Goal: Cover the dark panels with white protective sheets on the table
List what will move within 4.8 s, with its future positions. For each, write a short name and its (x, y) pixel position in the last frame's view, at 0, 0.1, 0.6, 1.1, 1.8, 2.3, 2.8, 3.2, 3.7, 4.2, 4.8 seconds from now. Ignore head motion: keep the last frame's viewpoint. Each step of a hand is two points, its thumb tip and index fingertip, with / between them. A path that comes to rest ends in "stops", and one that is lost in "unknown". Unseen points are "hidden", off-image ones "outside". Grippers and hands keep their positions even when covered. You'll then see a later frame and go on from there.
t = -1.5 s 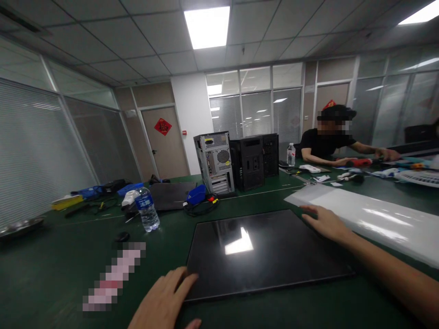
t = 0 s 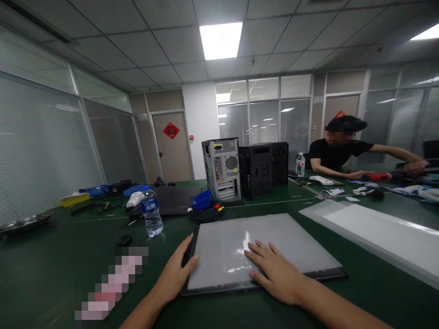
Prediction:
matte translucent film sheet: (381, 234) (381, 234) (381, 234) (381, 234) (381, 234) (349, 224) (297, 221) (282, 255) (265, 256) (254, 256) (256, 255)
left hand: (195, 254)/(192, 236) (201, 263)/(199, 241) (198, 262)/(203, 247) (206, 269)/(206, 250) (241, 305)/(248, 295) unknown
right hand: (250, 276)/(244, 252) (249, 276)/(244, 252) (245, 281)/(239, 255) (248, 302)/(238, 259) (343, 234)/(352, 224) (346, 237)/(349, 233) (304, 230)/(302, 221) (266, 283)/(258, 261) (286, 267)/(279, 255) (282, 274)/(274, 256) (344, 233)/(362, 233)

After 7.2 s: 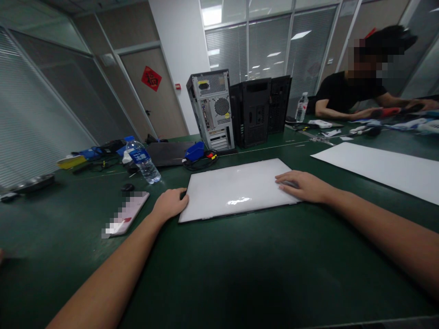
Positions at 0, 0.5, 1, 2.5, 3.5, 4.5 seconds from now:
opaque white sheet: (384, 168) (384, 168) (389, 177) (258, 181) (241, 185) (239, 188)
right hand: (282, 189)/(275, 183) (330, 167)/(344, 163) (323, 161)/(327, 164) (297, 171)/(305, 157) (290, 178)/(296, 165) (292, 178)/(295, 173)

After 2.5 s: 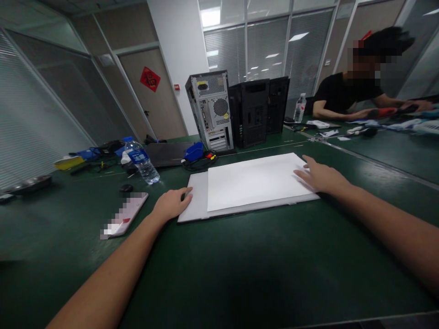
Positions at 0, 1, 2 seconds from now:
opaque white sheet: (257, 181) (240, 185) (238, 188)
right hand: (295, 171)/(303, 157) (288, 178)/(295, 165) (290, 177)/(294, 172)

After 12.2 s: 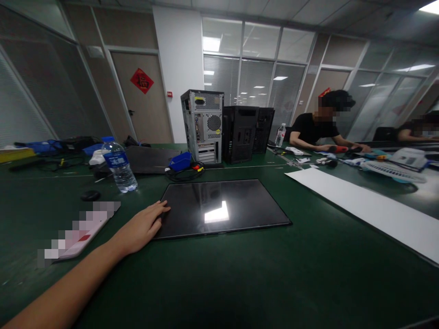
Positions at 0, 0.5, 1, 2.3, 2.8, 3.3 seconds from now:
glossy translucent film sheet: hidden hidden (290, 187) (224, 201) stops
left hand: (163, 219)/(170, 209) (169, 219)/(172, 210) (173, 219)/(174, 209) (170, 234)/(173, 212) stops

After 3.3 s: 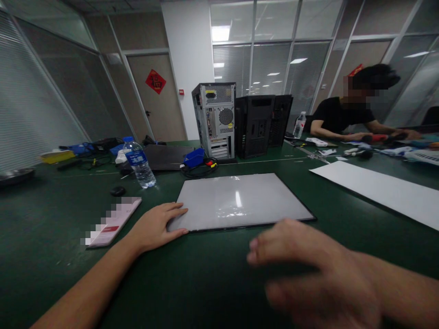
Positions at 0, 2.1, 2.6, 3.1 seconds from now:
opaque white sheet: (383, 189) (329, 174) (281, 209) (256, 204)
right hand: (298, 313)/(260, 282) (321, 180)/(329, 183) (242, 228)/(227, 217) (227, 238)/(214, 226)

